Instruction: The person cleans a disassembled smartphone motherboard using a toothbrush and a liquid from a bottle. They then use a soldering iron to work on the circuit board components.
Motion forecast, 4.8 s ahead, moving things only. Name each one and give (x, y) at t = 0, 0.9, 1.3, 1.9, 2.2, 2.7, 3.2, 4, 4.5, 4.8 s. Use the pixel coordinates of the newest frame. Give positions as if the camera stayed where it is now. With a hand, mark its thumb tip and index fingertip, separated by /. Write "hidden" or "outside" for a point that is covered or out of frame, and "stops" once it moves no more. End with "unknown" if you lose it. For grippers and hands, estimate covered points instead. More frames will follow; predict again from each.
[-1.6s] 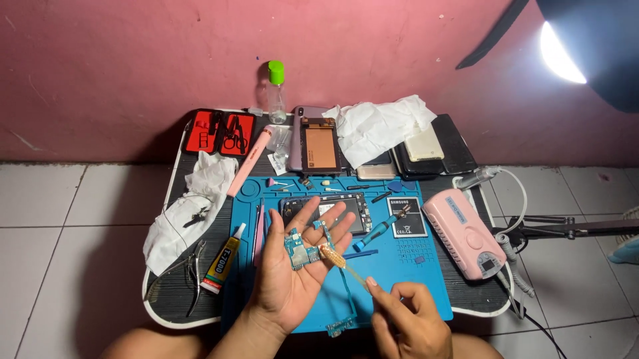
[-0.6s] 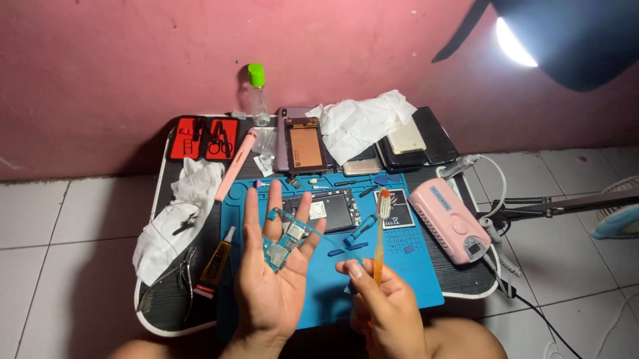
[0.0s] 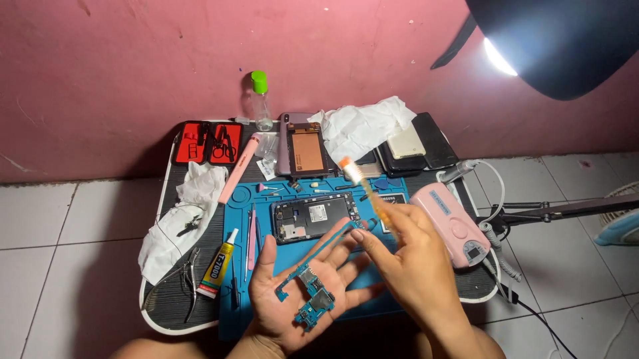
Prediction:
blue smartphone motherboard: (312, 289) (306, 285) (321, 281) (325, 290) (326, 314) (330, 309) (337, 312) (335, 314) (336, 308) (333, 307)
orange toothbrush: (377, 204) (367, 253) (370, 251) (359, 271) (359, 287) (354, 272) (358, 263) (356, 265) (368, 261) (394, 275)
left hand: (270, 239)/(349, 221) (272, 247)/(333, 211) (290, 292)/(333, 213) (267, 255)/(328, 219) (311, 248)/(339, 220) (309, 241)/(336, 220) (315, 245)/(337, 222) (312, 245)/(338, 222) (313, 243)/(334, 220) (306, 241)/(330, 218)
right hand: (359, 232)/(369, 199) (385, 280)/(375, 250) (387, 278)/(381, 252) (343, 296)/(343, 295) (342, 316)/(349, 310) (372, 297)/(363, 274) (371, 285)/(363, 261) (374, 290)/(363, 265) (380, 281)/(375, 258) (390, 300)/(379, 284)

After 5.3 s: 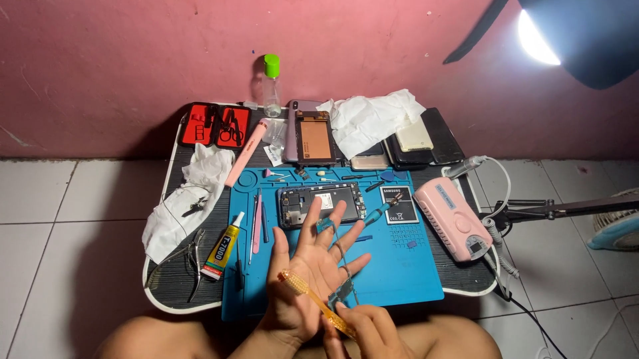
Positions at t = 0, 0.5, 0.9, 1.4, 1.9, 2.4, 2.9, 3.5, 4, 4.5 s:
blue smartphone motherboard: (341, 289) (331, 302) (331, 301) (317, 300) (314, 267) (303, 258) (302, 262) (288, 253) (301, 262) (345, 295)
orange toothbrush: (324, 309) (358, 261) (349, 259) (364, 313) (366, 257) (354, 277) (346, 294) (339, 322) (349, 289) (392, 295)
left hand: (274, 227)/(320, 193) (287, 229)/(326, 199) (290, 226)/(331, 201) (310, 226)/(319, 193) (252, 218)/(297, 194) (256, 215)/(302, 188) (246, 220)/(302, 197) (226, 217)/(281, 187) (250, 217)/(299, 194) (330, 238)/(337, 211)
right hand: (330, 319)/(338, 308) (376, 291)/(365, 267) (367, 291)/(356, 263) (388, 348)/(374, 314) (347, 278)/(343, 280) (366, 309)/(356, 284) (367, 323)/(351, 296) (367, 357)/(352, 318) (373, 317)/(356, 292) (348, 334)/(363, 307)

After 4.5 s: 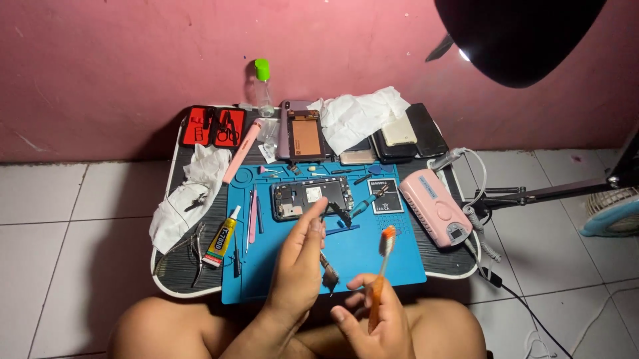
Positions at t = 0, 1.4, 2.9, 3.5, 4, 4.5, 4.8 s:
blue smartphone motherboard: (329, 271) (346, 254) stops
orange toothbrush: (380, 277) (290, 246) (257, 237) stops
tiny clear dropper bottle: (246, 106) (246, 106) (243, 103) (226, 97) (327, 340) (364, 343) (383, 291)
left hand: (316, 222)/(324, 200) (197, 281)/(279, 257) (248, 104)/(234, 108) (228, 103)/(223, 94) (320, 341)/(333, 335) (356, 345)/(357, 339) (350, 300)/(359, 292)
right hand: (336, 309)/(350, 286) (295, 255)/(282, 265) unknown

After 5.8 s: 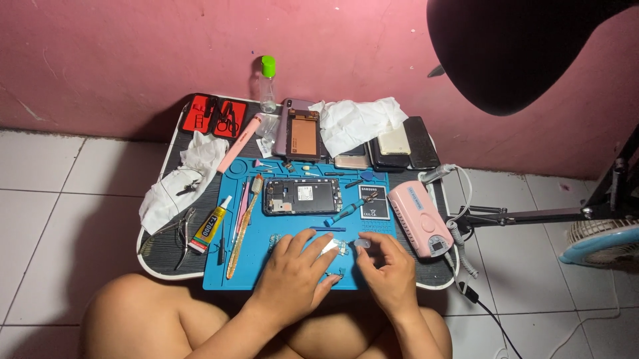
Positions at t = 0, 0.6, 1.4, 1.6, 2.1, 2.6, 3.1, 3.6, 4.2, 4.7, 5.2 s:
tiny clear dropper bottle: (361, 243) (360, 245) (357, 245) (358, 246) (354, 245) (355, 245) (352, 244) (340, 240) (351, 251) (362, 253) (341, 258)
left hand: (338, 278)/(336, 251) (338, 278)/(335, 247) (338, 278)/(331, 253) (337, 278)/(330, 254) (337, 277)/(330, 254) (337, 277)/(330, 257) (335, 276)/(330, 255) (334, 277)/(329, 254) (330, 275)/(330, 252) (331, 278)/(323, 244) (329, 284)/(319, 231)
right hand: (360, 249)/(360, 238) (357, 249)/(358, 242) (356, 249)/(357, 243) (357, 249)/(357, 242) (352, 248)/(353, 242) (353, 248)/(354, 242) (350, 246)/(350, 240) (339, 243)/(339, 236) (351, 257)/(348, 249) (361, 257)/(358, 250) (338, 261)/(336, 255)

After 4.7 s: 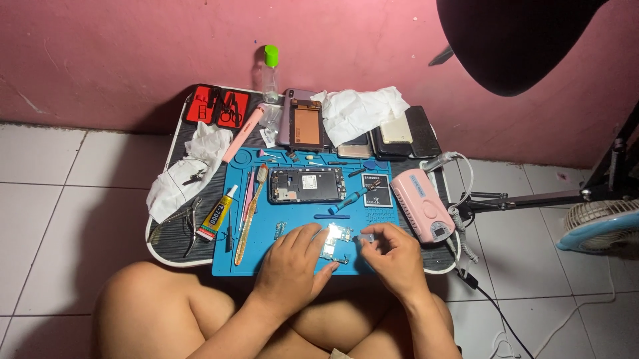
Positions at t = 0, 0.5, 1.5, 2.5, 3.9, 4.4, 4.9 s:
blue smartphone motherboard: (332, 241) (330, 242) (332, 241) (295, 248) (331, 242) stops
tiny clear dropper bottle: (365, 238) (345, 243) (350, 246) (309, 251) (251, 98) (257, 93) (254, 92)
left hand: (336, 263)/(327, 230) (334, 269)/(324, 217) (335, 262)/(324, 223) (297, 286)/(297, 272) (253, 99)/(257, 83) (259, 93)/(256, 83) (243, 135)/(247, 133)
right hand: (365, 242)/(362, 236) (343, 247)/(340, 241) (346, 249)/(343, 242) (303, 255)/(303, 250) (358, 218)/(351, 207) unknown

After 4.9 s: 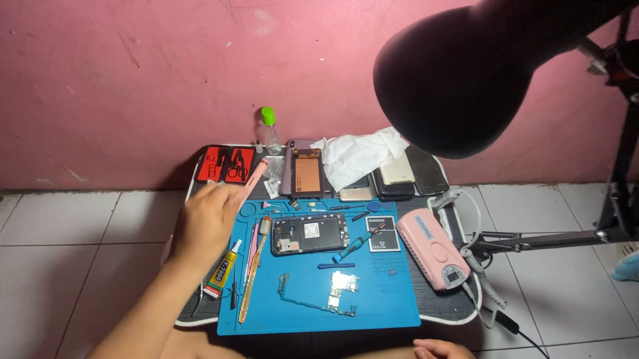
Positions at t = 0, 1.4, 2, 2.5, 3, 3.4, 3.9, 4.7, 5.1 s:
silver rotary tool handpiece: (443, 199) (443, 199) (443, 200) (443, 190) (511, 241) (564, 328) (556, 331) (532, 296) (525, 292)
left hand: (239, 196)/(244, 192) (192, 350)/(296, 319) outside/(370, 347) unknown
right hand: (417, 351)/(414, 344) outside/(312, 299) (455, 226)/(448, 239) (439, 194)/(435, 197) (553, 284)/(552, 263) outside outside/(602, 354) (578, 304)/(562, 303) (566, 297)/(552, 298)

